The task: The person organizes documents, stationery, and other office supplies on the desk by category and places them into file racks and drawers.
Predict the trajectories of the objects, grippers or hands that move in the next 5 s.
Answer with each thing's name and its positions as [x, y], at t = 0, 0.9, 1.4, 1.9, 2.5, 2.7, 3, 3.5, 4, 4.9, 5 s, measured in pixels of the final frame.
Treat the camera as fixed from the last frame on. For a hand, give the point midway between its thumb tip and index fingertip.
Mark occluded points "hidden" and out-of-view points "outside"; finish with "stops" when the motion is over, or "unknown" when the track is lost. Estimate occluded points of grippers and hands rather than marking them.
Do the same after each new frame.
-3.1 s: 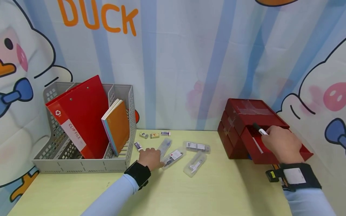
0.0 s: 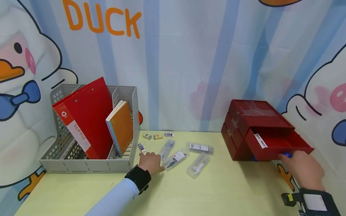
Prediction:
red drawer with blue knob: [279, 146] [270, 134] stops
red drawer with blue knob: hidden [261, 147] [259, 147] [263, 148] [268, 154] [270, 156] stops
left hand: [161, 161] [159, 163] [158, 163] [158, 165] [159, 165] [159, 165] [159, 165] [159, 162] [153, 154] [150, 150] [151, 150]
right hand: [278, 157] [262, 140] [255, 145] [259, 149] [267, 163] [269, 167] [271, 171] [271, 165] [230, 155] [208, 166] [207, 167]

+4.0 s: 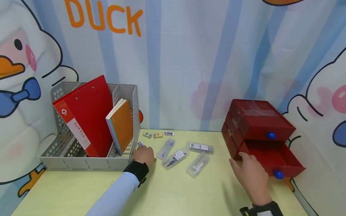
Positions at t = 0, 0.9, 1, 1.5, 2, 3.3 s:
white eraser in dark blue sleeve: [141, 145] [142, 144] [143, 145] [152, 148] [163, 153] [194, 173]
left hand: [153, 153] [150, 149] [151, 149] [150, 148] [160, 151] [174, 163]
right hand: [230, 155] [207, 166] [207, 166] [205, 167] [199, 165] [193, 170]

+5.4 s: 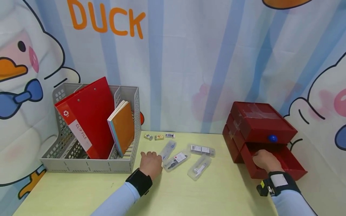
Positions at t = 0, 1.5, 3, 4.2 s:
small grey-yellow eraser: [148, 137] [148, 137] hidden [177, 168]
left hand: [160, 160] [156, 145] unknown

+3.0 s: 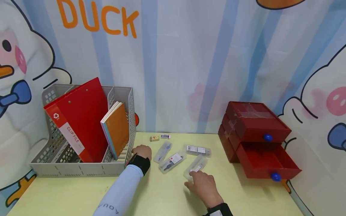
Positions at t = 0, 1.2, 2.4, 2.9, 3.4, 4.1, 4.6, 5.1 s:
small grey-yellow eraser: hidden [174, 169] [187, 176] [204, 163] [246, 147] [248, 156] stops
right hand: [186, 174] [186, 168] [188, 174] [203, 161] [240, 151] [244, 157] [245, 158] [241, 151]

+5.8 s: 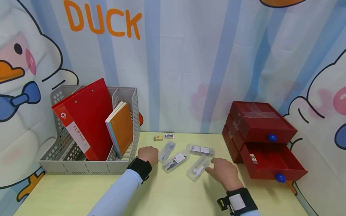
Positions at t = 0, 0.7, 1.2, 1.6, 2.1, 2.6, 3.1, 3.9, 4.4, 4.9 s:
small orange-yellow eraser: [158, 138] [158, 138] [159, 137] hidden hidden hidden hidden [192, 172] [200, 170] [226, 159]
left hand: [156, 155] [157, 145] [159, 143] [158, 141] [158, 146] [157, 145] [174, 153] [189, 167] [177, 161] [163, 159]
right hand: [207, 162] [194, 173] [194, 173] [193, 173] [195, 174] [195, 174] [194, 169] [187, 169] [199, 166] [223, 158]

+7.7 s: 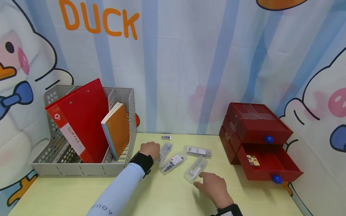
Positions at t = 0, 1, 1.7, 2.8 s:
white eraser in dark blue sleeve: [167, 137] [166, 137] hidden [168, 153]
left hand: [159, 149] [165, 140] [157, 144] [164, 149]

